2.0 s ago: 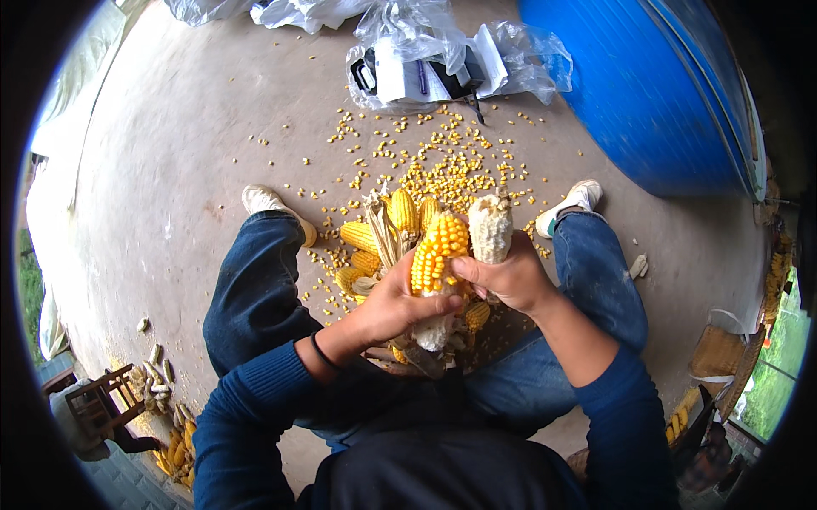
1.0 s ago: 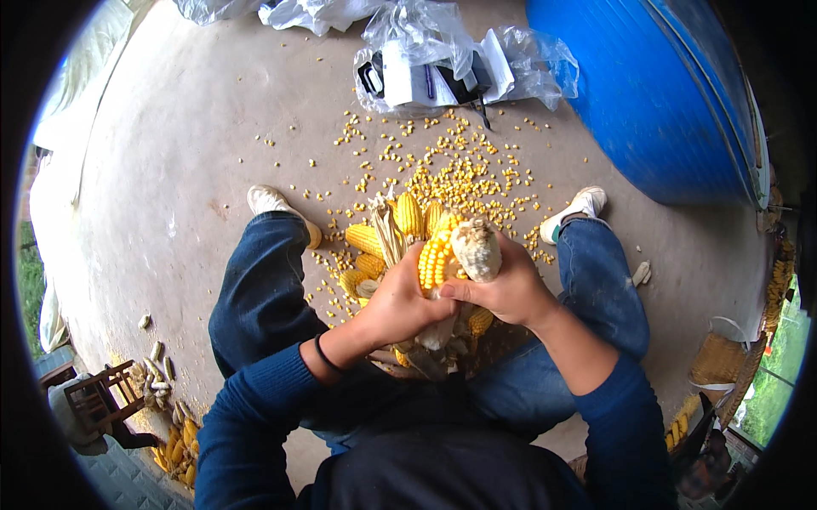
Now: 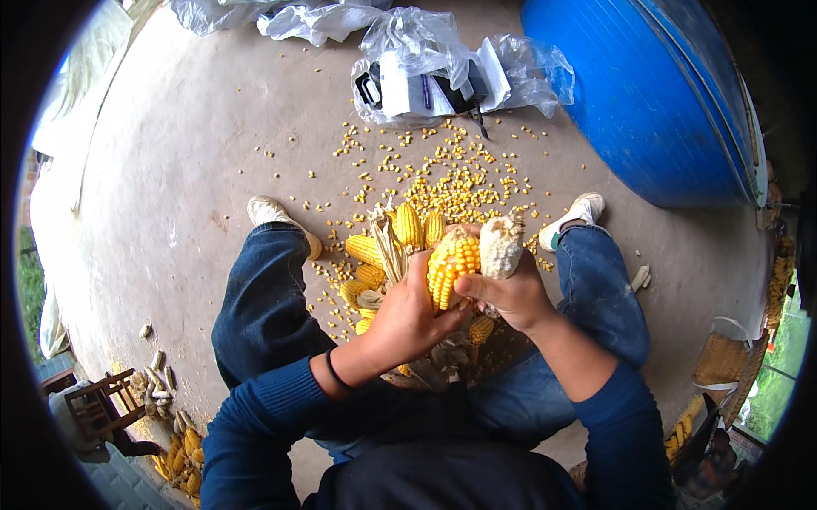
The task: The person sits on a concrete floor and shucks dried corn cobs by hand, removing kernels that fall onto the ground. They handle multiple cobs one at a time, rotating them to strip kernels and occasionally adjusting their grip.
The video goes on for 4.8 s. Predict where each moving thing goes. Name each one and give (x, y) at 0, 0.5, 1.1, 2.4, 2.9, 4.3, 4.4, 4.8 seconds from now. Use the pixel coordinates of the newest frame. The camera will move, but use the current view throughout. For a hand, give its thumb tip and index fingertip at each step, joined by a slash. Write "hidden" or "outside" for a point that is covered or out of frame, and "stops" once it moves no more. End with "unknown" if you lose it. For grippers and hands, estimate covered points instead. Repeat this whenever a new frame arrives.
partly shelled yellow corn ear: (452, 270) (452, 274) (450, 278) (469, 250) (481, 250) (488, 252) (492, 249) (482, 257)
bare white corn cob: (499, 251) (505, 249) (499, 261) (569, 245) (580, 228) (590, 230) (588, 223) (579, 221)
left hand: (464, 312)/(438, 265) (465, 309)/(439, 253) (467, 313)/(453, 256) (448, 277)/(476, 259) (444, 259)/(473, 265) (458, 303)/(469, 296) (462, 296)/(473, 298) (453, 323)/(473, 320)
right hand: (459, 281)/(456, 242) (461, 274)/(456, 233) (464, 281)/(463, 264) (540, 261)/(518, 213) (559, 223)/(534, 202) (555, 222)/(540, 204) (556, 216)/(539, 202) (546, 216)/(529, 204)

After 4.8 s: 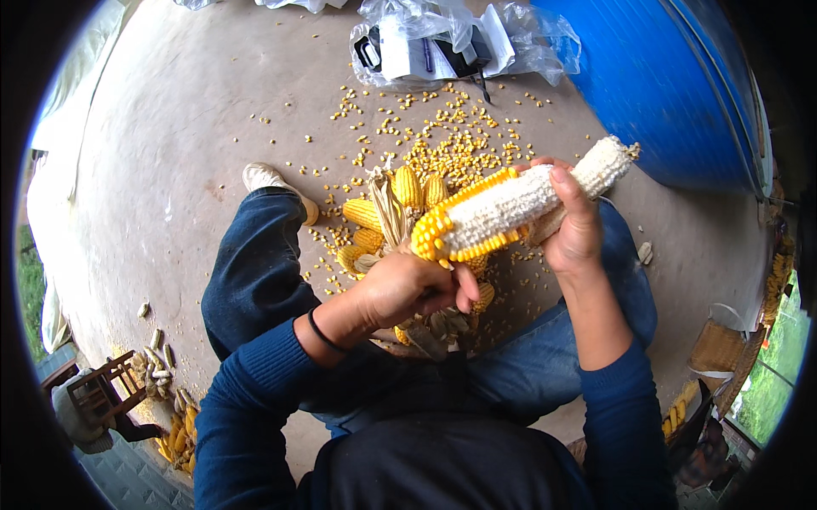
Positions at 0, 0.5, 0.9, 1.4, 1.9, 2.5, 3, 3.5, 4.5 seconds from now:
partly shelled yellow corn ear: (486, 214) (492, 218) (491, 223) (488, 224) (493, 228) (496, 228) (489, 221) (483, 224) (512, 236)
bare white corn cob: (590, 181) (601, 186) (597, 184) (586, 182) (615, 202) (610, 184) (586, 174) (581, 176) (629, 188)
left hand: (455, 284)/(476, 283) (454, 284)/(483, 279) (468, 285)/(485, 271) (470, 290)/(490, 293) (456, 290)/(483, 283) (458, 297)/(484, 310) (483, 273)/(489, 254) (447, 293)/(471, 279) (473, 286)/(505, 287)
right hand: (556, 173)/(536, 162) (563, 185)/(542, 165) (566, 180)/(544, 162) (560, 175)/(535, 164) (566, 215)/(548, 181) (576, 200)/(553, 173) (558, 174)/(538, 163) (544, 180)/(525, 172) (599, 219)/(579, 185)

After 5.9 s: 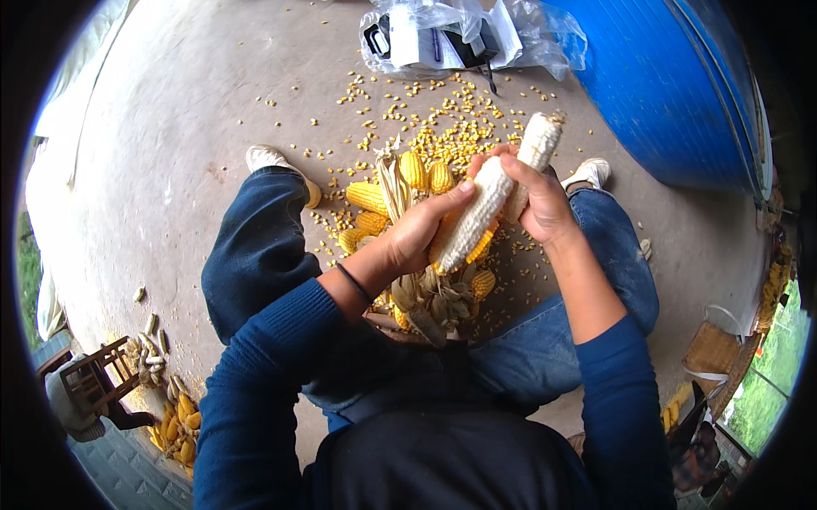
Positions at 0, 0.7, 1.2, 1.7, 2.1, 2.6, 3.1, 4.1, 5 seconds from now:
partly shelled yellow corn ear: (472, 217) (429, 197) (440, 217) (439, 215) (458, 212) (422, 197) (423, 192) (423, 190) (450, 212)
bare white corn cob: (532, 156) (472, 205) (475, 194) (470, 185) (491, 179) (465, 213) (484, 194) (474, 189) (484, 189)
left hand: (469, 181)/(491, 203) (396, 174)/(420, 167) (419, 186)/(435, 188) (421, 180)/(435, 183) (446, 189)/(444, 194) (399, 169)/(419, 171) (392, 171)/(413, 165) (429, 189)/(410, 180) (428, 190)/(440, 191)
right hand: (514, 155)/(500, 153) (440, 206)/(451, 198) (443, 193)/(457, 192) (441, 190)/(454, 187) (460, 175)/(456, 185) (438, 205)/(445, 207) (459, 181)/(452, 207) (450, 183)/(444, 198) (455, 187)/(455, 201)

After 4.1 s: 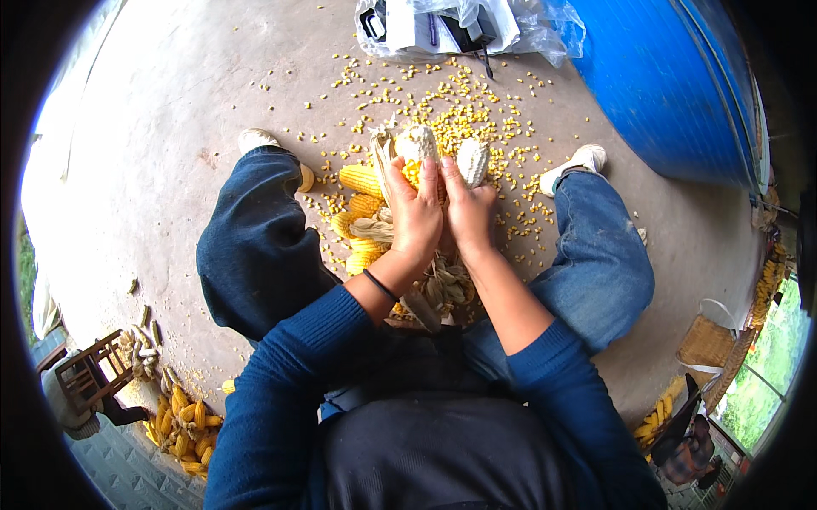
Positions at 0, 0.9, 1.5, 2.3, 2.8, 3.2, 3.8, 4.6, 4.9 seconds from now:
partly shelled yellow corn ear: (419, 168) (446, 191) (437, 196) (455, 198) (453, 194) (445, 208) (442, 224) (451, 167) (443, 181)
bare white corn cob: (471, 168) (481, 168) (470, 169) (509, 179) (497, 178) (478, 175) (492, 183) (504, 133) (480, 132)
left hand: (425, 168)/(406, 159) (424, 168)/(436, 171) (421, 172)/(434, 169) (473, 239)/(454, 203) (448, 229)/(429, 201) (461, 241)/(440, 215) (452, 262)/(449, 230) (449, 201)/(436, 170) (469, 223)/(464, 211)
right hand: (446, 161)/(441, 177) (452, 165)/(451, 180) (444, 171)/(443, 177) (481, 173)/(473, 154) (465, 169)/(460, 154) (450, 187)/(449, 166) (464, 185)/(461, 174) (479, 122)/(484, 86) (450, 144)/(454, 128)

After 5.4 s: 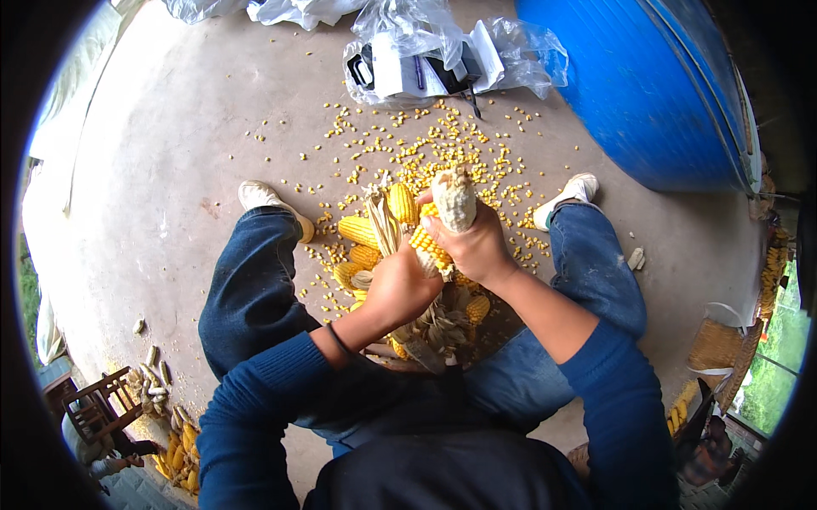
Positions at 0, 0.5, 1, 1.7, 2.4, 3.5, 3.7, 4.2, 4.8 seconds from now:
partly shelled yellow corn ear: (430, 252) (437, 242) (437, 244) (435, 246) (446, 251) (445, 268) (444, 277) (440, 286) (447, 287)
bare white corn cob: (454, 204) (485, 205) (489, 199) (470, 210) (497, 197) (497, 204) (495, 217) (490, 221) (512, 213)
left hand: (435, 273)/(421, 254) (454, 273)/(442, 268) (452, 278)/(439, 268) (458, 275)/(455, 272) (460, 251)/(459, 265) (429, 226)/(459, 256) (430, 229)/(463, 253) (432, 230)/(462, 226) (454, 275)/(475, 265)
right hand: (428, 223)/(427, 204) (455, 198)/(446, 180) (456, 201)/(451, 183) (439, 224)/(444, 194) (464, 199)/(460, 184) (461, 225)/(460, 207) (460, 240)/(455, 220) (459, 255)/(449, 233) (482, 248)/(459, 223)

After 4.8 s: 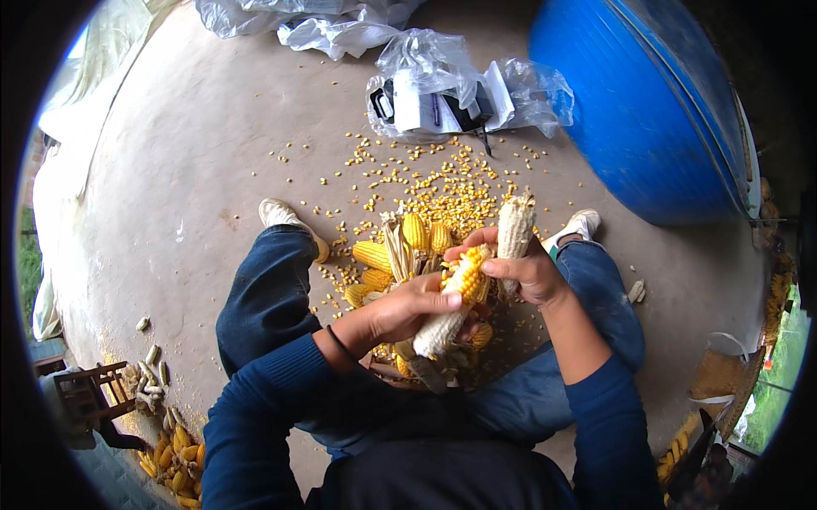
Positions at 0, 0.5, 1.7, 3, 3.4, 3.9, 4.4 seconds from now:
partly shelled yellow corn ear: (453, 302) (453, 285) (451, 280) (456, 321) (471, 333) (471, 339) (450, 278)
bare white corn cob: (513, 238) (498, 234) (517, 238) (497, 252) (494, 257) (490, 263) (502, 238)
left hand: (459, 290)/(479, 285) (446, 312)/(440, 281) (431, 297)/(437, 267) (443, 269)/(458, 283) (454, 287)/(454, 301) (454, 290)/(457, 305) (460, 301)/(464, 292)
right hand: (485, 268)/(467, 246) (467, 253)/(469, 244) (488, 241)/(483, 239) (471, 282)/(464, 264) (476, 293)/(464, 278) (470, 296)/(462, 287) (483, 248)/(483, 237)

